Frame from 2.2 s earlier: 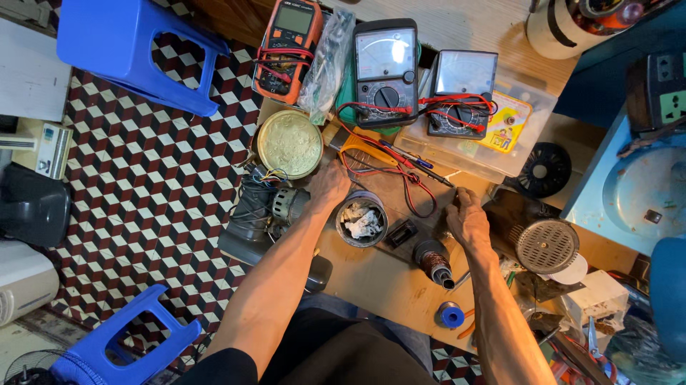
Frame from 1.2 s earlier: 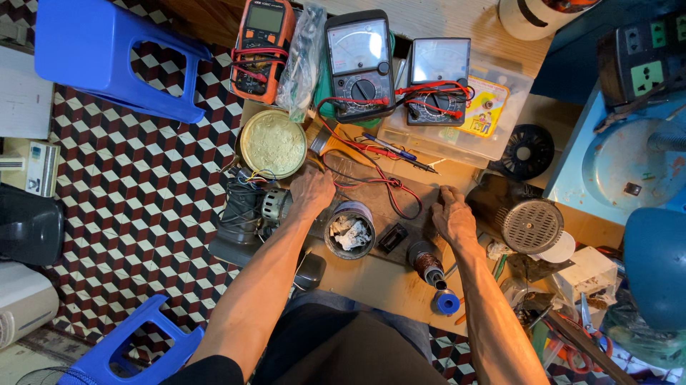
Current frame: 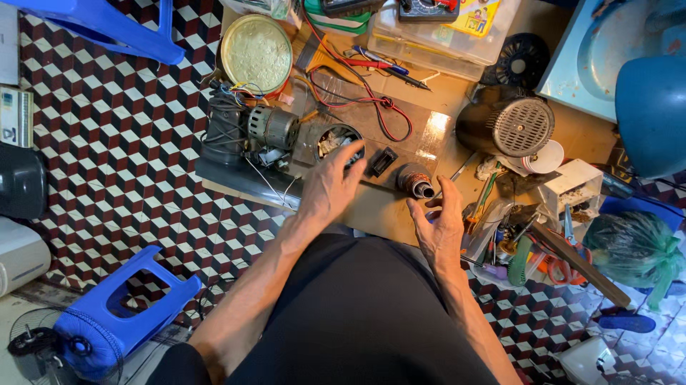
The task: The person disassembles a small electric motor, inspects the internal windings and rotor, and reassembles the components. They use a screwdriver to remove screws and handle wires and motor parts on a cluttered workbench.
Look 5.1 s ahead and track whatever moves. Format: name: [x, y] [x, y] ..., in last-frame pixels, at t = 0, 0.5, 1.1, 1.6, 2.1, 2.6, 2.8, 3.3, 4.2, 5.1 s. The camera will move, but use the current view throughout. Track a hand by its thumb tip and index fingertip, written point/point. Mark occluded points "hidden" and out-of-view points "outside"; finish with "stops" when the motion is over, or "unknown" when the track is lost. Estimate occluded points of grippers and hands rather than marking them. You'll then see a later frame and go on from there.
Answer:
copper wire spool on metal shaft: [416, 183] [417, 178] [436, 169] [450, 137] [459, 91] [461, 92] [462, 93] [457, 94] stops
small black plastic coil bobbin: [382, 163] [382, 163] [395, 154] [399, 135] [392, 139] [401, 144] [399, 148] [395, 149] [393, 144] [374, 165]
left hand: [363, 164]/[359, 143] [384, 190]/[377, 166] [394, 166]/[390, 140] [410, 136]/[390, 118] [399, 134]/[386, 121] [408, 143]/[397, 130] [407, 144]/[398, 133] [403, 148]/[395, 138] [399, 142]/[392, 132] [385, 162]/[382, 149]
right hand: [411, 203]/[439, 177] [421, 186]/[428, 171] [453, 160]/[453, 155] [463, 131]/[465, 119] [470, 69]/[482, 72] [476, 64]/[484, 61] [475, 60]/[478, 66] [474, 59]/[477, 72] [479, 64]/[476, 72] [432, 173]/[430, 166]

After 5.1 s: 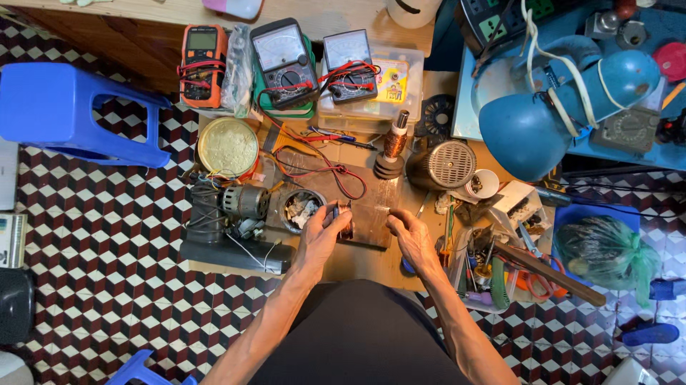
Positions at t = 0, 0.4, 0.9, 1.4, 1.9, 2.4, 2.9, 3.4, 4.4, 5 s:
small black plastic coil bobbin: [339, 219] [341, 232] [350, 251] [358, 275] [352, 266] [356, 265] [365, 254] [390, 231] stops
left hand: [346, 215]/[344, 205] [349, 231]/[341, 214] [356, 252]/[350, 228] [361, 280]/[359, 254] [354, 272]/[354, 242] [359, 267]/[360, 240] [367, 256]/[366, 234] [394, 244]/[389, 219] [402, 240]/[401, 214] [400, 239]/[394, 218]
right hand: [392, 217]/[391, 212] [377, 221]/[370, 216] [387, 231]/[380, 216] [382, 253]/[380, 235] [383, 248]/[388, 227] [383, 244]/[387, 223] [400, 240]/[397, 224] [418, 233]/[408, 224] [424, 217]/[415, 212] [419, 217]/[412, 215]

